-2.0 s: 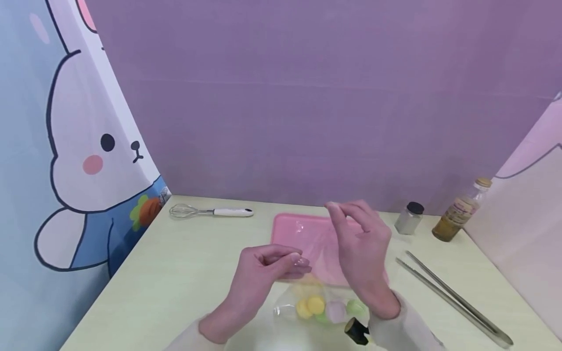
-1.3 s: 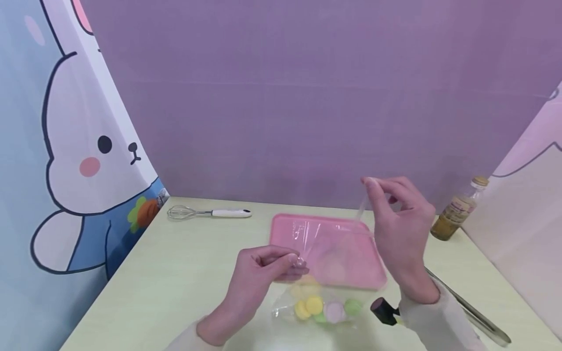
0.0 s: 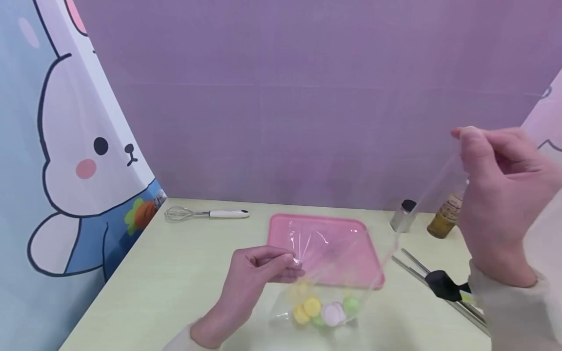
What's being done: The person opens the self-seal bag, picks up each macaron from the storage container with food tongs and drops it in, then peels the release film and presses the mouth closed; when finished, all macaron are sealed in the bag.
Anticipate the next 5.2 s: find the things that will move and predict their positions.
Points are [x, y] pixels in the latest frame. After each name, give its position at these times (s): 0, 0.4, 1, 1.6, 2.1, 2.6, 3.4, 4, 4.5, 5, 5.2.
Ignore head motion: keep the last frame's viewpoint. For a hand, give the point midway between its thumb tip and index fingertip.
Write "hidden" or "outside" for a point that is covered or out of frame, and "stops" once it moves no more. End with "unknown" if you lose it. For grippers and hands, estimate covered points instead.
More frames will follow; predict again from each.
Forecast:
clear self-seal bag of macarons: [323, 282] [324, 284] [320, 281] [308, 281] [308, 279] [307, 279] [307, 279] [310, 278] [311, 280] [315, 281] [317, 279]
thin clear release film strip: [421, 199] [436, 206] [433, 217] [430, 226] [390, 287] [386, 312] stops
left hand: [293, 259] [290, 256] [288, 253] [285, 252] [284, 250] [284, 251] [284, 250] [274, 243] [268, 237] stops
right hand: [465, 134] [490, 121] unknown

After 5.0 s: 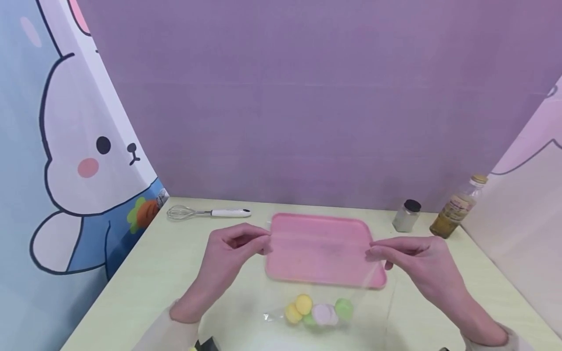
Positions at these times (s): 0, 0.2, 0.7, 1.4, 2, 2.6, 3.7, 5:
clear self-seal bag of macarons: [316, 279] [318, 277] [320, 282] [322, 283] [321, 283] [322, 284] [324, 286] [322, 291]
left hand: [268, 239] [270, 238] [270, 244] [272, 246] [278, 248] [277, 245] [284, 248] [279, 255]
right hand: [371, 249] [375, 249] [384, 256] [389, 262] [377, 260] [382, 260] [345, 263] [362, 275]

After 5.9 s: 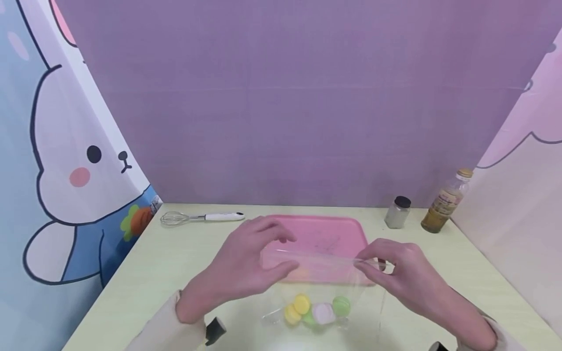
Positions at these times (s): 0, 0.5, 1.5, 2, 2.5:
clear self-seal bag of macarons: [314, 291] [314, 290] [308, 287] [292, 281] [244, 274]
left hand: [292, 255] [300, 266] [272, 259] [244, 244] [198, 238]
right hand: [356, 266] [353, 270] [350, 255] [329, 244] [285, 246]

